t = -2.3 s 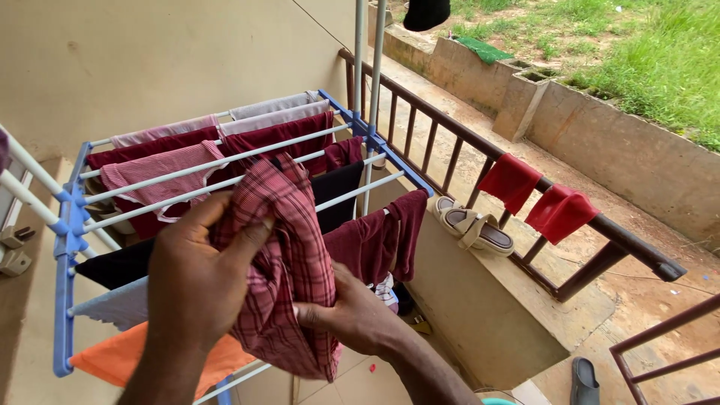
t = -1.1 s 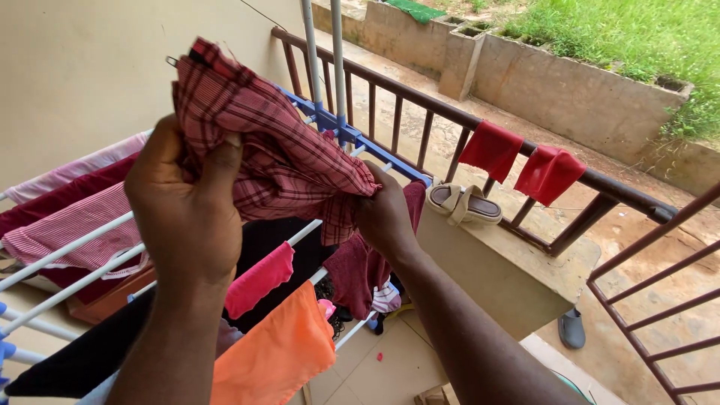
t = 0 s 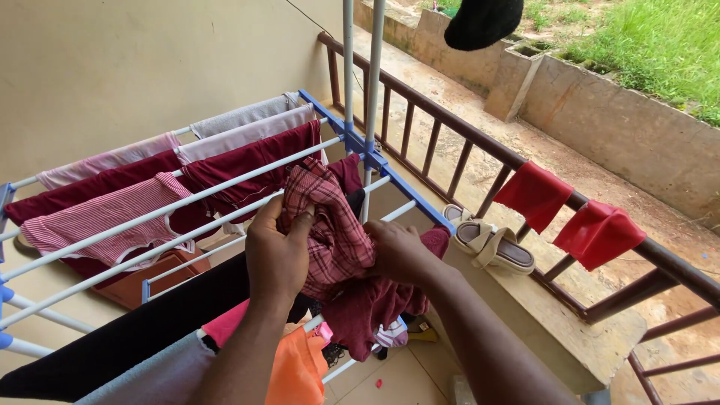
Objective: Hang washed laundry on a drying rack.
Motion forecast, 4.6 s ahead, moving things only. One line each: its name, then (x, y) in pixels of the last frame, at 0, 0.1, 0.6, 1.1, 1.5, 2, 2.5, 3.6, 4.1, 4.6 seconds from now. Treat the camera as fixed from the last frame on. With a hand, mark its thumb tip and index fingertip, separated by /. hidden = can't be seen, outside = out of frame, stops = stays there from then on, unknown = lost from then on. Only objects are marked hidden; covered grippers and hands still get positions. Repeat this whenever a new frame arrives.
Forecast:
pink plaid garment: (330, 231) (332, 228) (351, 232) (350, 236) (345, 227) (351, 225) (348, 237) (366, 235) (363, 242) (350, 251)
left hand: (312, 207)/(309, 207) (315, 204)/(309, 201) (317, 222)/(309, 196) (307, 250)/(284, 219) (292, 232)/(293, 199) (297, 233)/(294, 202) (306, 259)/(319, 253) (337, 259)/(314, 234) (327, 251)/(318, 250) (304, 236)/(297, 229)
right hand: (385, 255)/(368, 229) (359, 283)/(357, 221) (399, 187)/(388, 195) (396, 187)/(385, 196) (402, 182)/(385, 182) (405, 187)/(387, 189) (401, 201)/(398, 201) (402, 199)/(405, 186) (406, 204)/(397, 192) (399, 195)/(398, 182)

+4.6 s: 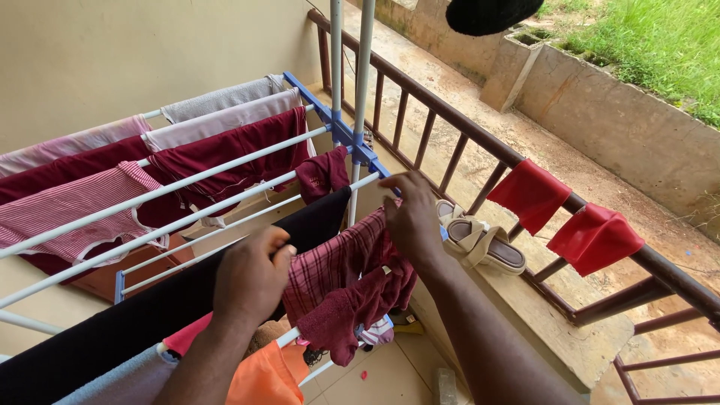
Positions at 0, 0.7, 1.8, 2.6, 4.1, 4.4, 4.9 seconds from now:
pink plaid garment: (335, 259) (335, 265) (336, 266) (357, 258) stops
left hand: (284, 243)/(277, 234) (307, 265)/(306, 261) (312, 288)/(296, 250) (320, 299)/(288, 257) outside outside outside
right hand: (391, 197)/(390, 182) (370, 221)/(361, 224) (367, 235)/(371, 219) (362, 278)/(369, 237) outside outside outside

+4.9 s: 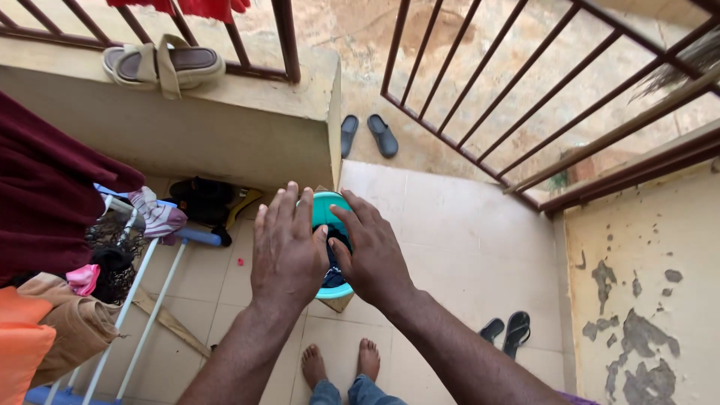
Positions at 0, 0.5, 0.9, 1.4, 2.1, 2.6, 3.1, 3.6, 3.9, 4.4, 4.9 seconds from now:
dark navy shorts: (334, 261) (334, 261) (331, 247) (330, 247) (343, 225) (355, 209) (343, 206) (331, 188) (341, 161) (350, 180) (352, 182)
left hand: (323, 229)/(305, 189) (328, 243)/(322, 222) (321, 242)/(320, 236) (314, 229)/(319, 226) (312, 202)/(313, 217) (339, 164)/(344, 167) (386, 171)/(388, 164) (344, 124)/(293, 175) (358, 153)/(287, 168) (354, 184)/(305, 181) (336, 168)/(319, 124)
right hand: (331, 243)/(334, 207) (331, 251)/(335, 235) (336, 250)/(336, 232) (334, 241)/(338, 221) (343, 220)/(335, 209) (363, 216)/(356, 183) (392, 188)/(371, 131) (396, 178)/(416, 162) (422, 139)/(435, 124) (448, 160)/(459, 77) (459, 124)/(479, 111)

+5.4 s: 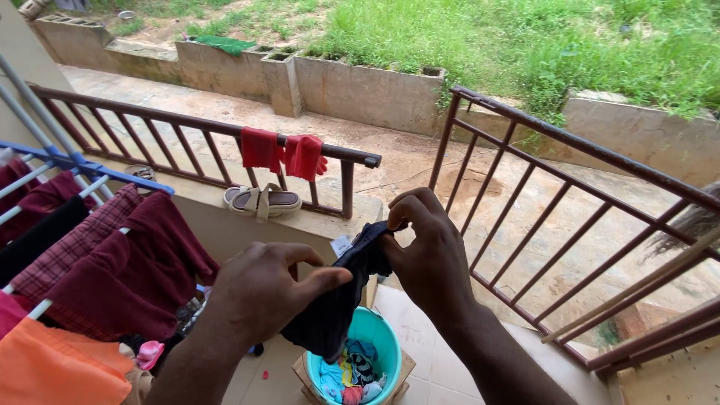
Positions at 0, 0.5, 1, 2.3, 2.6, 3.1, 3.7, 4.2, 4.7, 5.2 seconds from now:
dark navy shorts: (340, 295) (253, 333) (86, 325) outside outside outside outside outside outside outside
left hand: (344, 266)/(317, 266) (250, 276)/(262, 298) (49, 283)/(72, 310) outside outside outside outside outside outside outside
right hand: (381, 237)/(398, 226) (272, 259)/(273, 242) (104, 278)/(91, 256) outside outside outside outside outside outside outside

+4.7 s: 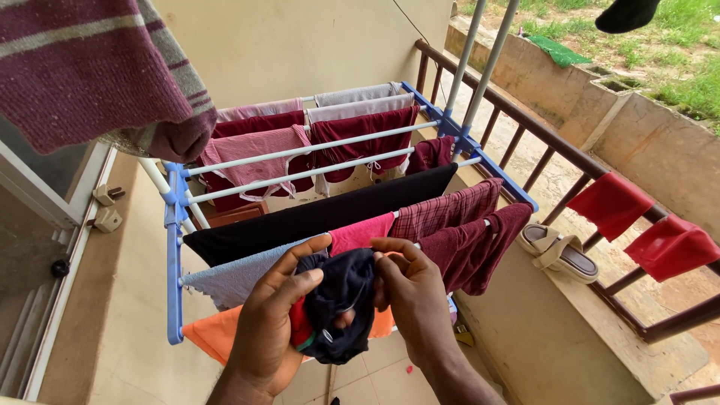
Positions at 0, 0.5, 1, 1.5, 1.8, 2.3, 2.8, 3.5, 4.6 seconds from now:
dark navy shorts: (338, 301) (344, 279) (349, 292) (347, 285) (354, 281) (333, 282) (327, 283) (331, 282) (357, 269)
left hand: (319, 268)/(332, 242) (316, 253)/(324, 233) (328, 252)/(328, 239) (344, 280)/(331, 212) (322, 269)/(318, 257) (305, 254)/(317, 250) (316, 260)/(326, 246) (312, 262)/(321, 228) (359, 283)/(366, 239)
right hand: (375, 254)/(364, 256) (391, 233)/(393, 252) (384, 240)/(393, 228) (353, 259)/(365, 261) (371, 241)/(378, 243) (374, 251)/(390, 239) (344, 277)/(353, 268) (370, 261)/(345, 266) (361, 293)/(377, 276)

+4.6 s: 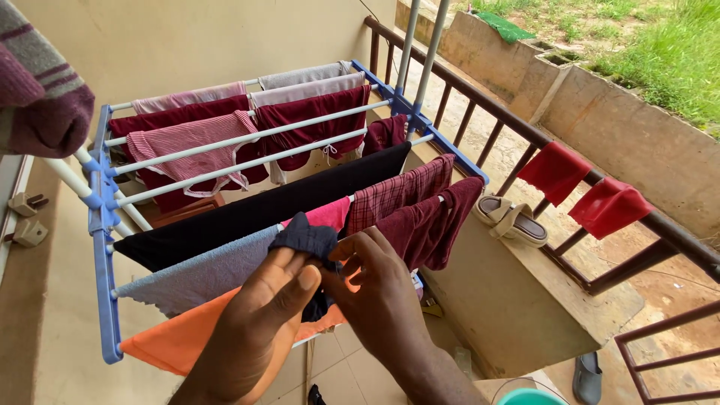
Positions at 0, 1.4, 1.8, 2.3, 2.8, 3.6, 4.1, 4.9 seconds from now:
dark navy shorts: (309, 253) (301, 305) (303, 329) (293, 289) (285, 284) (286, 257) (226, 216) (217, 109)
left hand: (305, 267)/(317, 220) (288, 340)/(244, 347) (269, 346)/(253, 334) (236, 331)/(220, 328) (207, 285)/(202, 264) (191, 264)/(185, 247) (96, 210)/(97, 197) (81, 130)/(73, 127)
right hand: (318, 277)/(334, 258) (372, 232)/(362, 228) (374, 260)/(354, 266) (364, 237)/(362, 218) (360, 227)/(357, 202) (352, 202)/(352, 192) (307, 146)/(309, 149) (233, 85)/(233, 79)

